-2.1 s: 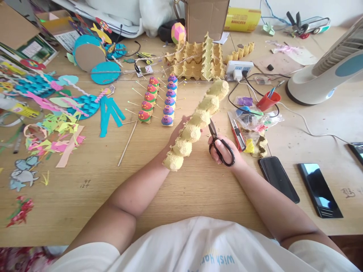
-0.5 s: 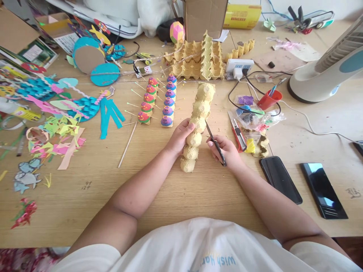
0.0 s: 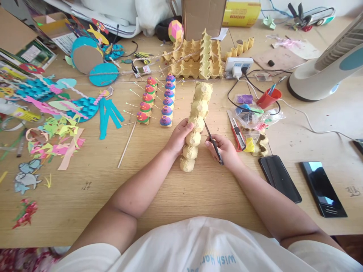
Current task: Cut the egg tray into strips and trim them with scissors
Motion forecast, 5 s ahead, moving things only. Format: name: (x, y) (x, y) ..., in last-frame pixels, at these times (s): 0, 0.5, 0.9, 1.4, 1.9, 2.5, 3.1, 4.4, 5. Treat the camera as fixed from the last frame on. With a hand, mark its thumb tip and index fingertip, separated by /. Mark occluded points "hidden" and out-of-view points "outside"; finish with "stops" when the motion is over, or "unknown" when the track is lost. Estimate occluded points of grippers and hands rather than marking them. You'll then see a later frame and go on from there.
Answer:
yellow six-cup egg tray strip: (196, 127) (195, 127) (194, 125) (196, 127) (196, 127) (197, 128) (189, 130) (185, 117) (174, 111)
black-handled scissors: (213, 141) (211, 141) (213, 142) (215, 143) (214, 142) (215, 142) (213, 142) (210, 145) (209, 148)
left hand: (193, 120)/(196, 125) (193, 119)/(195, 124) (189, 118)/(195, 123) (191, 119)/(197, 124) (189, 120)/(196, 125) (192, 121)/(196, 126) (179, 117)/(187, 116) (190, 117)/(190, 126) (181, 111)/(188, 119)
right hand: (202, 143)/(207, 144) (200, 142)/(207, 144) (202, 144)/(207, 144) (204, 143)/(207, 144) (206, 142)/(207, 143) (205, 143)/(208, 143) (203, 144)/(207, 145) (200, 149)/(204, 147) (198, 151)/(203, 148)

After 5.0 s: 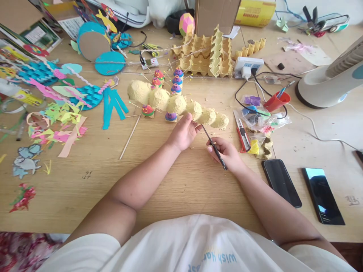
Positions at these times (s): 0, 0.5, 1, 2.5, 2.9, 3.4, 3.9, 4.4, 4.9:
left hand: (189, 107)/(195, 116) (196, 115)/(203, 116) (197, 116)/(204, 118) (196, 114)/(201, 117) (196, 111)/(201, 115) (194, 110)/(200, 115) (193, 109)/(198, 115) (194, 112)/(197, 117) (197, 117)/(198, 120)

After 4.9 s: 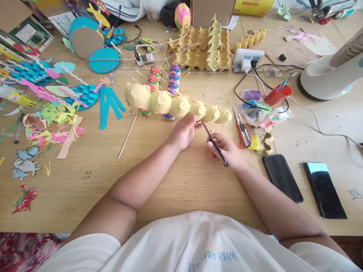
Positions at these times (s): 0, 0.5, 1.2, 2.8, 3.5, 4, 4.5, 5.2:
yellow six-cup egg tray strip: (184, 107) (184, 106) (183, 105) hidden (210, 136) (203, 131) (204, 133) (204, 134)
black-handled scissors: (214, 143) (213, 142) (211, 144) (225, 133) (225, 135) (221, 132) (219, 133) (221, 131)
right hand: (203, 144)/(208, 144) (203, 142)/(207, 144) (200, 146)/(207, 146) (216, 133)/(219, 130) (214, 134)/(218, 131) (213, 135)/(219, 126) (212, 138)/(218, 127) (216, 136)/(220, 125)

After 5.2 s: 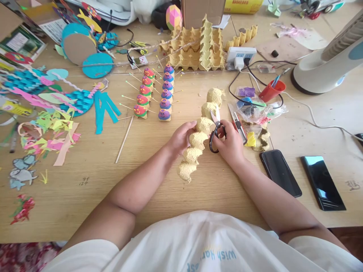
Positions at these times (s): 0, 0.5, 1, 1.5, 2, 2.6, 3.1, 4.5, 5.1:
left hand: (196, 120)/(207, 123) (197, 121)/(206, 123) (197, 121)/(205, 124) (196, 121)/(205, 123) (196, 118)/(204, 125) (204, 123)/(205, 116) (207, 129)/(206, 119) (202, 123)/(202, 116) (205, 126)/(204, 118)

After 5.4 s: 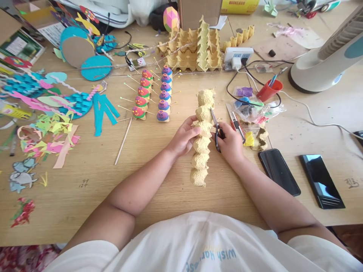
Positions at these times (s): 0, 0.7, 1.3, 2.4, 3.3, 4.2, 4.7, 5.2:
yellow six-cup egg tray strip: (202, 137) (197, 137) (194, 135) (190, 137) (187, 138) (185, 138) (183, 139) (182, 140)
black-handled scissors: (217, 129) (217, 130) (218, 136) (213, 138) (211, 139) (208, 138) (209, 137) (214, 135)
left hand: (201, 126)/(201, 118) (194, 122)/(199, 116) (196, 124)/(199, 114) (188, 114)/(192, 121) (184, 114)/(190, 121) (183, 112)/(190, 121) stops
right hand: (211, 131)/(213, 128) (207, 132)/(213, 126) (211, 130)/(209, 136) (201, 139)/(205, 140) (200, 140)/(204, 140) (199, 138)/(204, 139) (199, 140)/(204, 140) (203, 138)/(208, 138)

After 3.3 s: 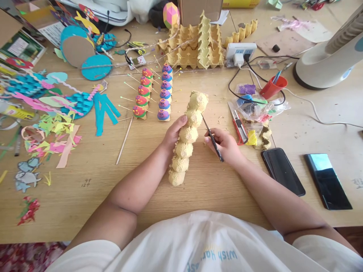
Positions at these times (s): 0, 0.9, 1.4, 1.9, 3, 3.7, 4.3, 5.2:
yellow six-cup egg tray strip: (188, 138) (186, 138) (184, 139) (182, 139) (177, 141) (177, 140) (160, 120) (158, 105)
left hand: (185, 113)/(191, 120) (183, 111)/(191, 120) (181, 110)/(190, 119) (182, 109)/(191, 118) (178, 105)/(186, 115) (180, 106)/(187, 115) (191, 120)/(179, 125) (181, 106)/(184, 114)

